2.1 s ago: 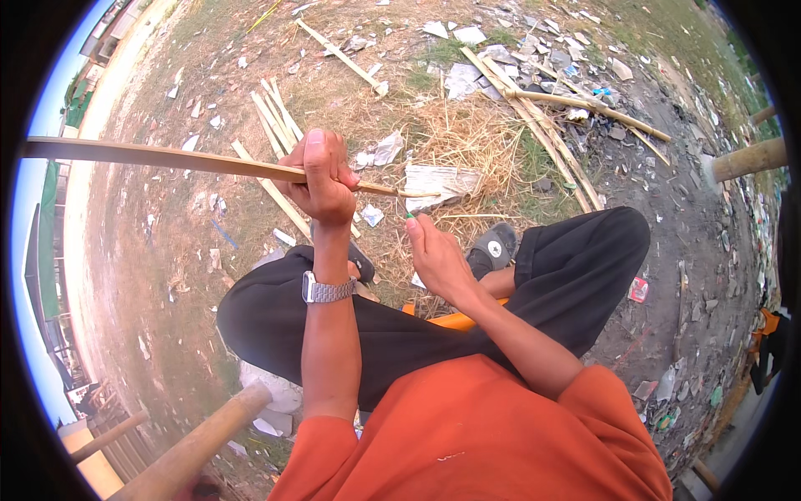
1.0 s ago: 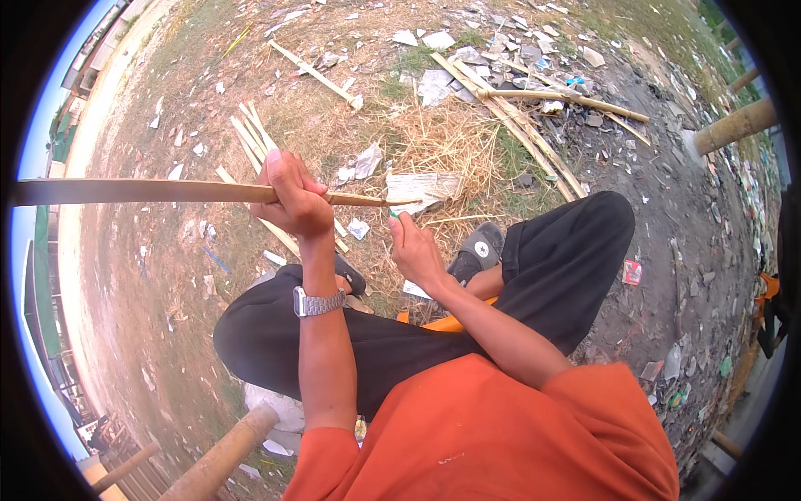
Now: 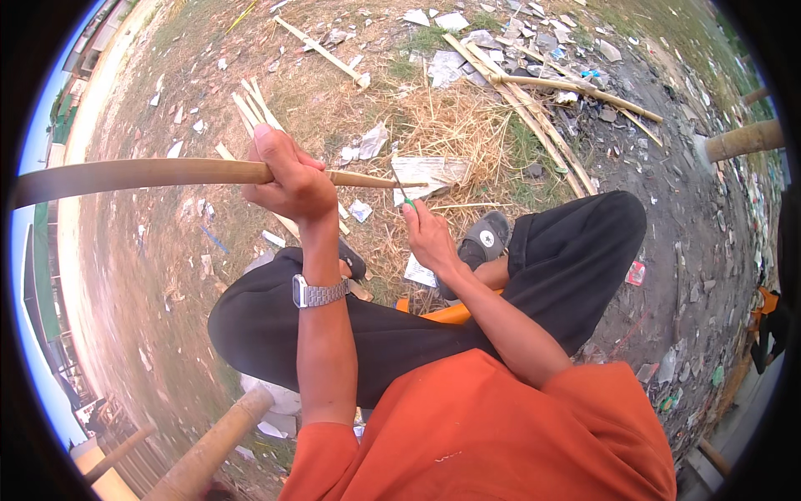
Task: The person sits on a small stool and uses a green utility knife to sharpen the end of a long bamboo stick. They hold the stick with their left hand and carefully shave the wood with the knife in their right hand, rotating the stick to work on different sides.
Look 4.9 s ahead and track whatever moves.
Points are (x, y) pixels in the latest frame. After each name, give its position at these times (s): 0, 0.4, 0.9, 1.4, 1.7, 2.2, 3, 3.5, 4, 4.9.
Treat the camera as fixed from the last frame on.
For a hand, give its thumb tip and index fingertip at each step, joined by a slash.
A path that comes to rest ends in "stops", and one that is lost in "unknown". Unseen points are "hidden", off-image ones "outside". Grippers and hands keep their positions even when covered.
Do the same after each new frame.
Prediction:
long bamboo stick: (238, 173) (241, 172) (237, 172) (233, 171) (232, 173) (230, 169) (235, 166) (237, 164) (235, 177) (221, 174)
green utility knife: (408, 203) (418, 199) (409, 203) (429, 205) (426, 197) (427, 195) (442, 199) (432, 189) (445, 192) (365, 193)
right hand: (413, 206)/(418, 213) (414, 204)/(420, 212) (412, 207)/(418, 212) (425, 205)/(431, 212) (422, 199)/(429, 207) (423, 198)/(433, 203) (435, 201)/(445, 206) (433, 193)/(439, 197) (443, 193)/(453, 196) (364, 210)/(379, 211)

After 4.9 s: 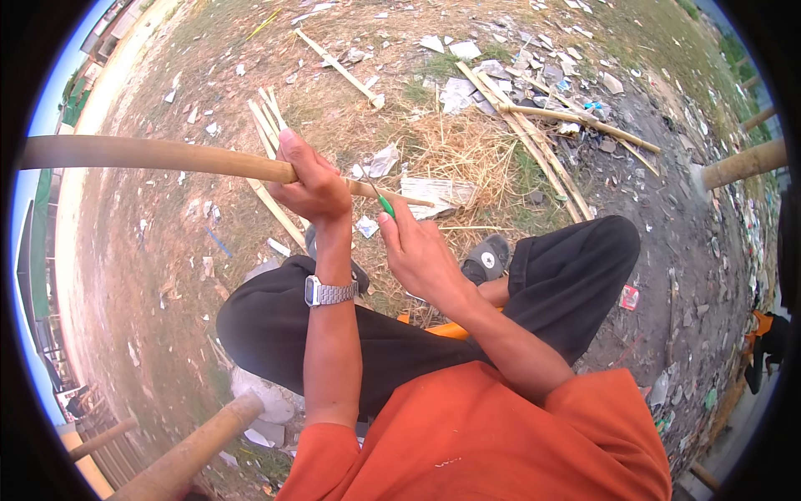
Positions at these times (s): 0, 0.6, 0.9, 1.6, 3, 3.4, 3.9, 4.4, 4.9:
long bamboo stick: (258, 168) (266, 168) (271, 174) (261, 170) (274, 174) (276, 181) (262, 181) (265, 184) (260, 172)
green utility knife: (386, 205) (395, 211) (390, 215) (389, 213) (395, 215) (402, 223) (394, 218) (400, 219) (417, 216)
left hand: (286, 132)/(320, 163) (299, 131)/(331, 170) (309, 138)/(339, 176) (310, 142)/(344, 174) (308, 137)/(344, 167) (301, 141)/(337, 172) (287, 143)/(320, 174) (300, 145)/(334, 176) (300, 140)/(335, 170)
right hand: (385, 220)/(396, 223) (390, 222)/(400, 223) (385, 227)/(396, 227) (387, 225)/(392, 224) (396, 226)/(404, 232) (401, 233)/(407, 236) (400, 232)/(408, 231) (395, 228)/(403, 228) (416, 229)/(420, 231)

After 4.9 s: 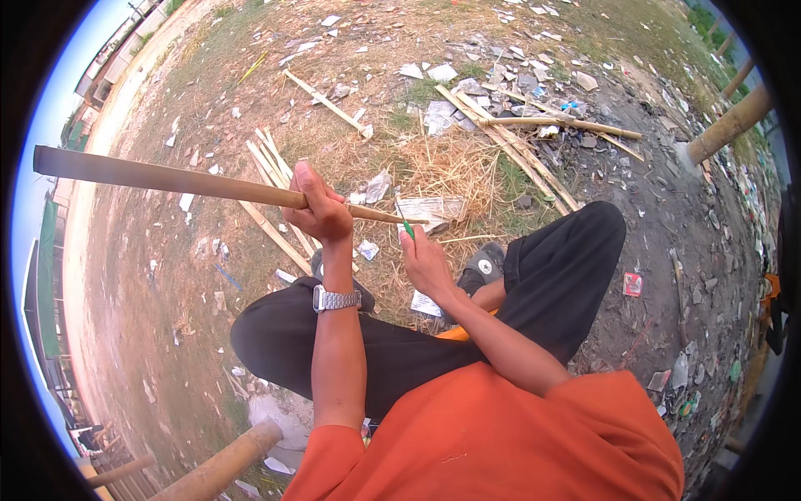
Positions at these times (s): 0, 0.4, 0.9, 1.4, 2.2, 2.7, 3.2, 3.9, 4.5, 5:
green utility knife: (409, 229) (396, 240) (409, 238) (418, 234) (429, 230) (443, 239) (447, 258) (435, 238) (427, 241) (412, 204)
left hand: (297, 165)/(328, 189) (293, 169)/(325, 192) (296, 162)/(327, 187) (291, 163)/(323, 188) (291, 158)/(321, 184) (289, 154)/(318, 183) (291, 152)/(314, 185) (279, 162)/(299, 194) (292, 154)/(322, 178) (294, 148)/(320, 182)
right hand: (409, 241)/(414, 243) (399, 247)/(405, 253) (409, 243)/(414, 248) (415, 239)/(421, 244) (427, 237)/(433, 242) (438, 243)/(441, 249) (442, 249)/(448, 258) (433, 238)/(440, 245) (427, 242)/(433, 250) (413, 209)/(418, 220)

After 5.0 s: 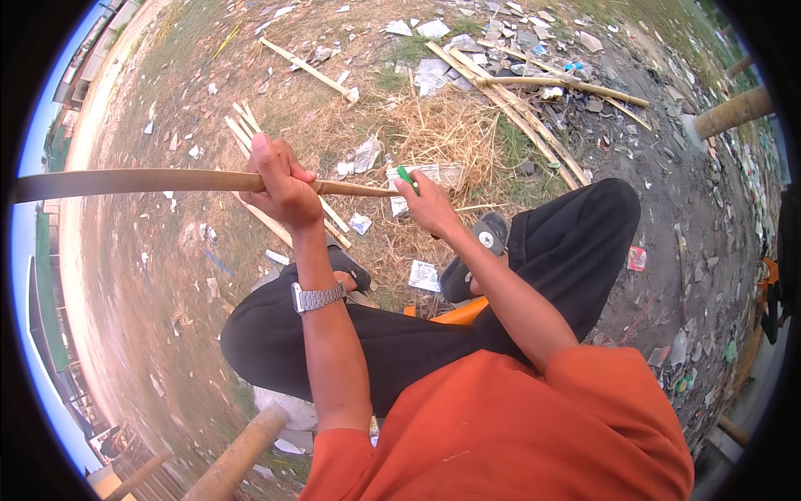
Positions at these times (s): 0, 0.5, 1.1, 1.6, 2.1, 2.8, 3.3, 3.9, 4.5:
green utility knife: (405, 177) (385, 219) (371, 216) (410, 225) (407, 218) (409, 215) (383, 214) (405, 217) (388, 209)
left hand: (256, 137)/(292, 173) (274, 149)/(304, 188) (274, 144)/(304, 181) (269, 148)/(303, 180) (270, 144)/(304, 183) (275, 142)/(311, 171) (258, 151)/(299, 174) (254, 155)/(296, 179) (246, 158)/(290, 177)
right hand: (407, 183)/(413, 194) (386, 218)/(393, 238) (380, 222)/(387, 243) (408, 224)/(411, 241) (410, 222)/(417, 245) (406, 216)/(419, 245) (387, 216)/(402, 248) (400, 218)/(410, 245) (389, 215)/(402, 243)

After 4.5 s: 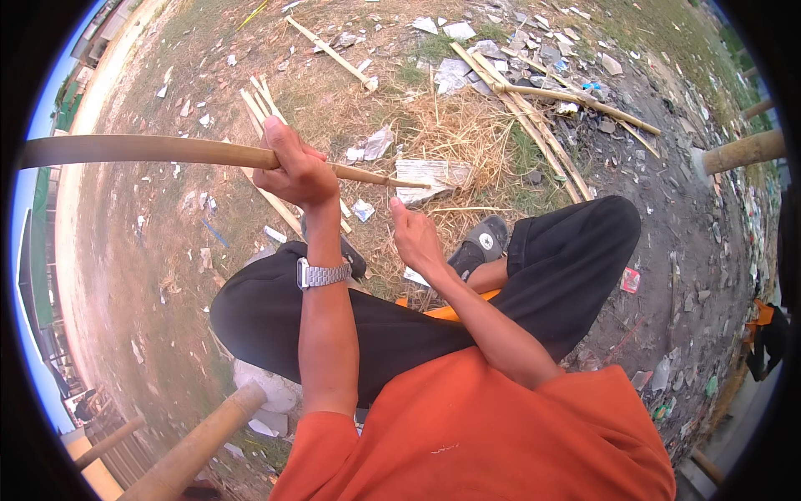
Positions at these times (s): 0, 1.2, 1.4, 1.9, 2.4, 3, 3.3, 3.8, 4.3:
long bamboo stick: (245, 157) (244, 153) (243, 153) (246, 151) (249, 149) (254, 140) (256, 138) (248, 145) (257, 151)
green utility knife: (393, 197) (402, 198) (418, 207) (405, 195) (407, 196) (414, 201) (405, 204) (390, 177) (371, 195)
left hand: (265, 123)/(305, 148) (271, 117)/(305, 148) (271, 115)/(304, 146) (266, 118)/(303, 144) (269, 112)/(305, 141) (281, 106)/(317, 136) (284, 100)/(317, 133) (268, 110)/(303, 138) (277, 113)/(313, 140)
right hand: (393, 202)/(402, 233) (406, 202)/(410, 230) (414, 205)/(417, 231) (409, 203)/(409, 233) (412, 198)/(415, 229) (419, 207)/(423, 235) (410, 208)/(415, 237) (398, 180)/(400, 225) (379, 196)/(386, 235)

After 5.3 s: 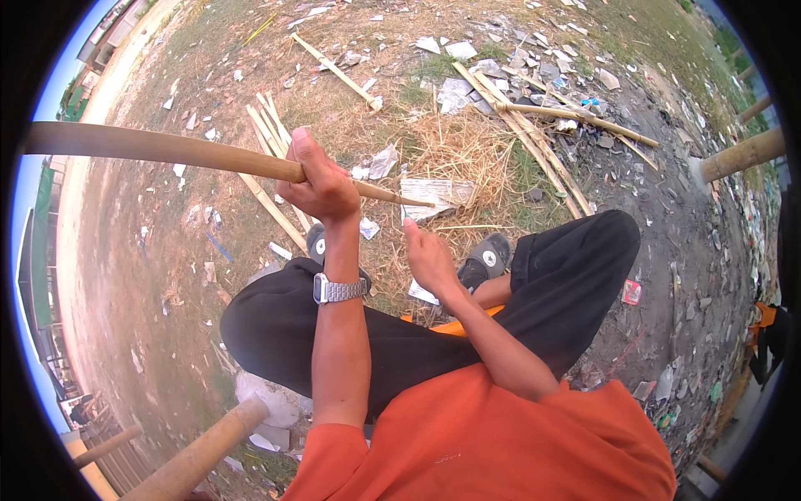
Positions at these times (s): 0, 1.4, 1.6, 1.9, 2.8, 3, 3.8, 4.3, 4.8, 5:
long bamboo stick: (265, 167) (268, 168) (271, 165) (274, 158) (271, 159) (261, 163) (255, 166) (267, 161) (266, 161) (278, 148)
green utility knife: (408, 219) (414, 220) (421, 223) (429, 225) (428, 224) (420, 217) (420, 215) (425, 215) (413, 208) (434, 215)
left hand: (295, 132)/(332, 155) (301, 133)/(332, 169) (301, 132)/(335, 162) (307, 123)/(341, 151) (294, 127)/(326, 154) (286, 132)/(317, 161) (278, 134)/(304, 166) (285, 124)/(314, 156) (293, 123)/(319, 157) (304, 122)/(331, 155)
right hand: (406, 218)/(410, 251) (413, 219)/(414, 249) (419, 224)/(420, 253) (428, 225)/(429, 253) (424, 223)/(422, 253) (419, 216)/(419, 244) (418, 217)/(422, 240) (422, 215)/(425, 238) (428, 215)/(432, 237) (436, 226)/(442, 244)

